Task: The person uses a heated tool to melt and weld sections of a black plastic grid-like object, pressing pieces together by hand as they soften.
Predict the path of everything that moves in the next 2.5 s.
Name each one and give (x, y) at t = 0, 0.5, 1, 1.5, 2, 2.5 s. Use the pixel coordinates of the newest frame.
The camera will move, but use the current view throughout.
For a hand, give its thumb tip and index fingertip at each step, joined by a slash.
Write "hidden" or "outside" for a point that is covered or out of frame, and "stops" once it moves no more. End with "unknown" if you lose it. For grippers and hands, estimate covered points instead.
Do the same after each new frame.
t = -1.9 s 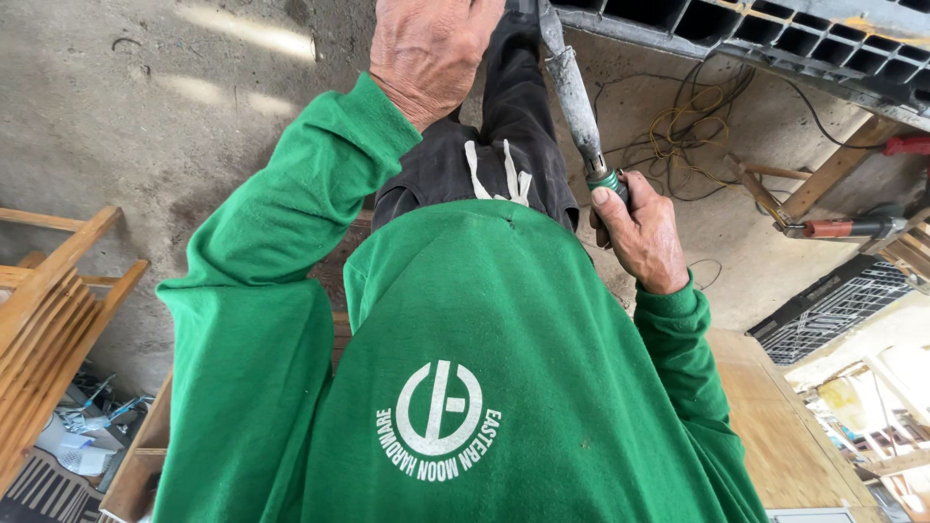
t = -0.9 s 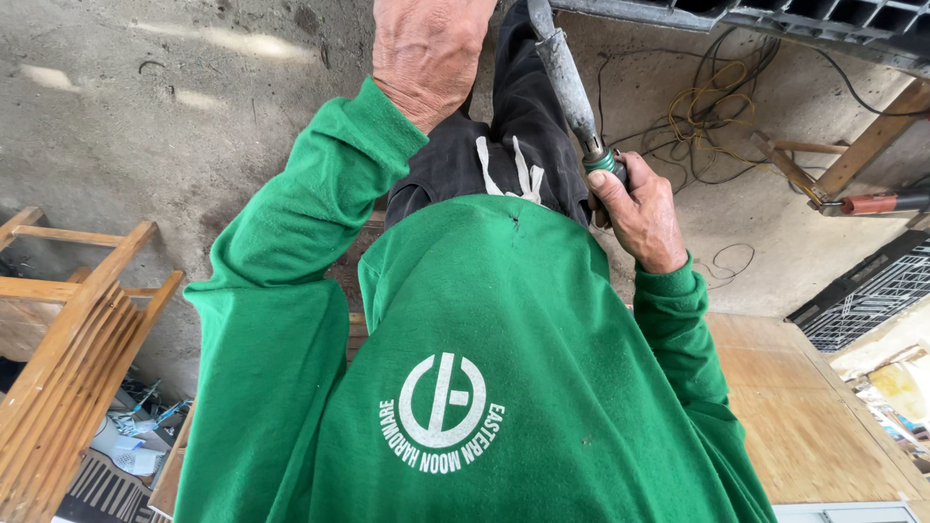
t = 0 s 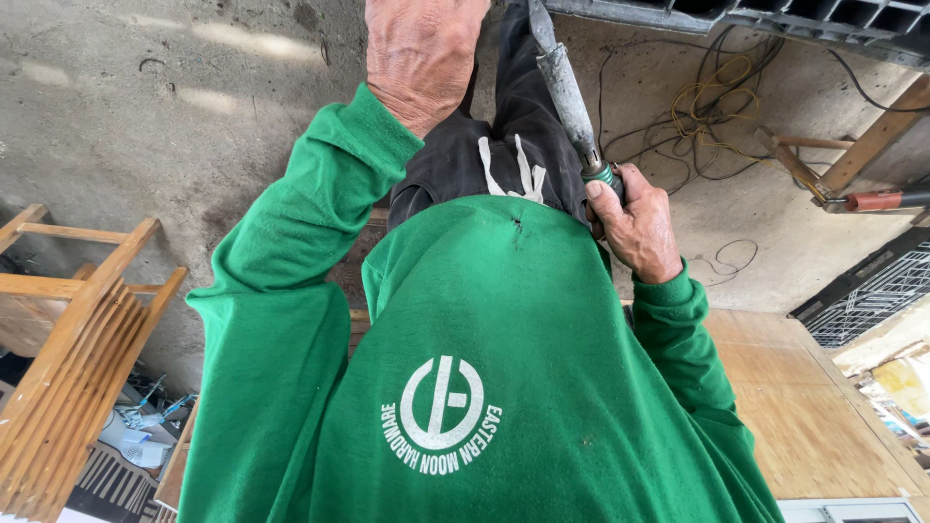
soldering iron with green and black handle: (581, 131) (571, 126) (558, 122) (568, 125) (557, 127) (559, 126)
right hand: (590, 182)/(596, 188) (582, 179)/(592, 183) (567, 173)/(578, 175) (574, 183)/(579, 186) (567, 183)/(577, 186) (567, 180)/(579, 183)

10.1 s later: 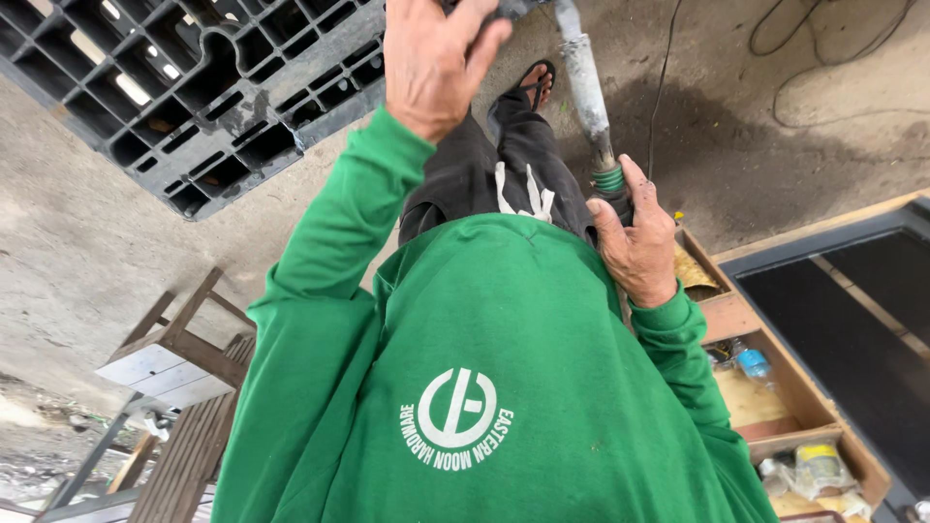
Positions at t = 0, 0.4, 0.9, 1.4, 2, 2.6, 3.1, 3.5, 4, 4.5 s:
soldering iron with green and black handle: (596, 122) (573, 137) (555, 141) (561, 139) (556, 133) (561, 133) (573, 125) stops
right hand: (591, 199)/(625, 155) (568, 213)/(609, 161) (551, 216)/(589, 165) (552, 211)/(594, 161) (552, 206)/(590, 153) (556, 203)/(597, 152) (564, 198)/(605, 146) (563, 201)/(601, 147) (570, 197)/(607, 138) (570, 196)/(608, 137)

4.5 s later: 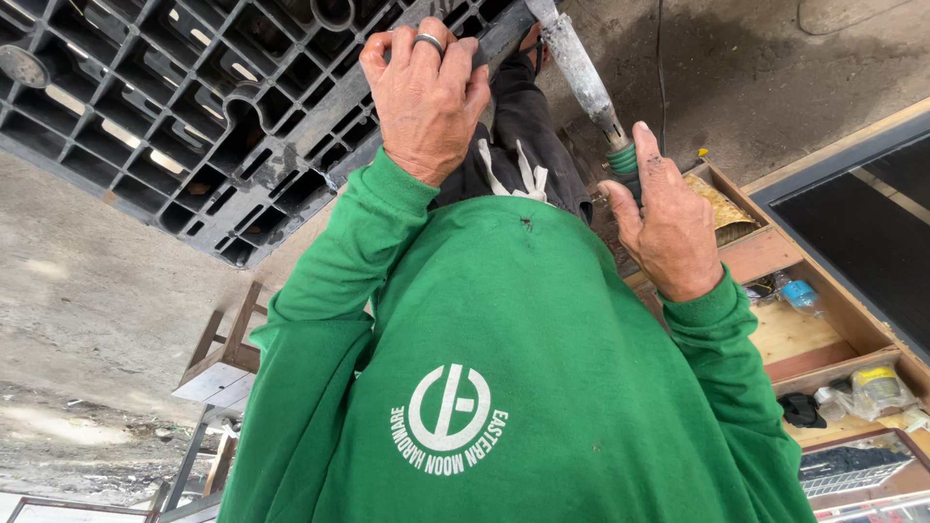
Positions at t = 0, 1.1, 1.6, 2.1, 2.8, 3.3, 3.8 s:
soldering iron with green and black handle: (600, 110) (609, 121) (595, 121) (597, 121) (618, 115) (613, 94) (659, 72)
left hand: (479, 70)/(470, 37) (479, 69)/(472, 42) (481, 69)/(474, 44) (482, 69)/(472, 44) (480, 69)/(471, 44) (478, 47)/(465, 26) (535, 23)/outside
right hand: (605, 185)/(645, 121) (607, 188)/(652, 135) (602, 194)/(641, 133) (603, 195)/(643, 134) (621, 188)/(662, 128) (629, 174)/(661, 109) (652, 161)/(692, 97)

